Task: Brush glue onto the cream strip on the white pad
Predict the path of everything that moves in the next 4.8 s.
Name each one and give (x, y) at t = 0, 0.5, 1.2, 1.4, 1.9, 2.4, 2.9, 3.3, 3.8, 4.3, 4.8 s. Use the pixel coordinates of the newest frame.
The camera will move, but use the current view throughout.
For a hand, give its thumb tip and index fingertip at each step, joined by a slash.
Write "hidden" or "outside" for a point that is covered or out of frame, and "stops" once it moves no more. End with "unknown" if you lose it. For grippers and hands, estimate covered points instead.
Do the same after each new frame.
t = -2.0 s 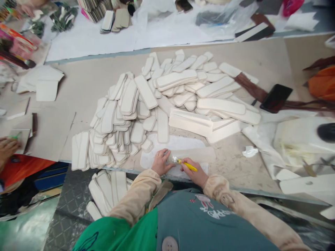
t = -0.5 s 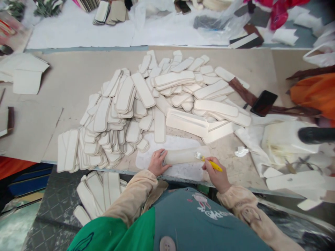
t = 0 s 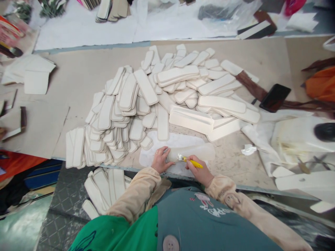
yellow-handled glue brush: (191, 162) (197, 162) (189, 170) (204, 162) (180, 165) (187, 163) (188, 155) (223, 161) (207, 163) (214, 160) (196, 161)
right hand: (188, 161)/(188, 163) (194, 161)/(193, 162) (190, 171)/(188, 169) (200, 164)/(199, 161) (179, 167)/(176, 166) (184, 162)/(183, 164) (185, 152)/(185, 154) (219, 160)/(217, 158) (205, 165)/(202, 161) (210, 161)/(208, 158) (192, 161)/(190, 162)

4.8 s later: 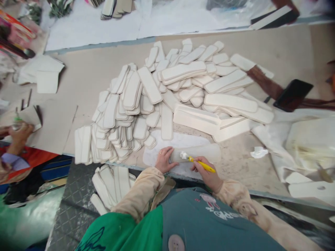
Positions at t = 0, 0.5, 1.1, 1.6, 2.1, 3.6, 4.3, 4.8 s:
yellow-handled glue brush: (199, 163) (191, 161) (202, 163) (198, 173) (260, 182) (266, 175) (232, 162) (226, 159)
long rounded cream strip: (194, 154) (194, 154) (194, 154) (194, 154) (196, 156) (229, 161) (198, 156) (195, 155)
right hand: (195, 163)/(193, 163) (188, 161)/(187, 161) (200, 164)/(199, 164) (198, 173)/(195, 171) (251, 181)/(250, 172) (247, 180)/(258, 175) (225, 162)/(226, 162) (219, 160)/(220, 159)

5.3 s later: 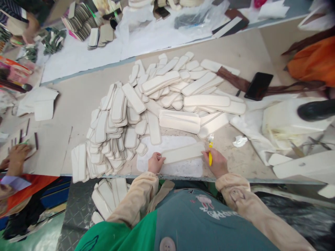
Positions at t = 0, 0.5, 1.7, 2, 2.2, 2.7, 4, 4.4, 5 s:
yellow-handled glue brush: (210, 152) (210, 151) (213, 155) (213, 149) (215, 149) (240, 134) (251, 111) (253, 113) (253, 114)
long rounded cream strip: (182, 153) (183, 152) (185, 152) (185, 153) (184, 152) (194, 149) (204, 147) (206, 148) (209, 145)
left hand: (164, 158)/(161, 156) (164, 157)/(162, 154) (164, 157)/(163, 153) (164, 158)/(164, 153) (164, 157)/(163, 152) (170, 160)/(170, 161) (198, 147)/(196, 149) (199, 147)/(198, 150) (203, 148)/(198, 150)
right hand: (205, 153)/(207, 153) (205, 151)/(206, 151) (206, 158)/(207, 156) (205, 151)/(208, 149) (206, 151)/(210, 150) (225, 138)/(235, 134) (229, 117)/(243, 112) (231, 117)/(244, 113) (231, 117)/(242, 115)

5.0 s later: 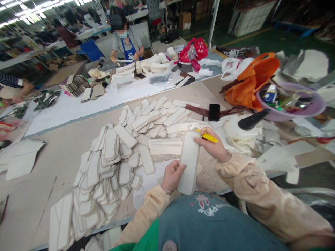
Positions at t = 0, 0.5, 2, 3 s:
yellow-handled glue brush: (206, 136) (211, 134) (218, 135) (216, 160)
long rounded cream strip: (189, 162) (197, 162) (197, 161) (195, 171)
left hand: (186, 166)/(185, 169) (194, 187)/(195, 177) (196, 184)/(192, 179) (184, 177)/(181, 180)
right hand: (195, 140)/(202, 137) (201, 137)/(208, 134) (208, 136)/(215, 134) (209, 161)/(213, 160)

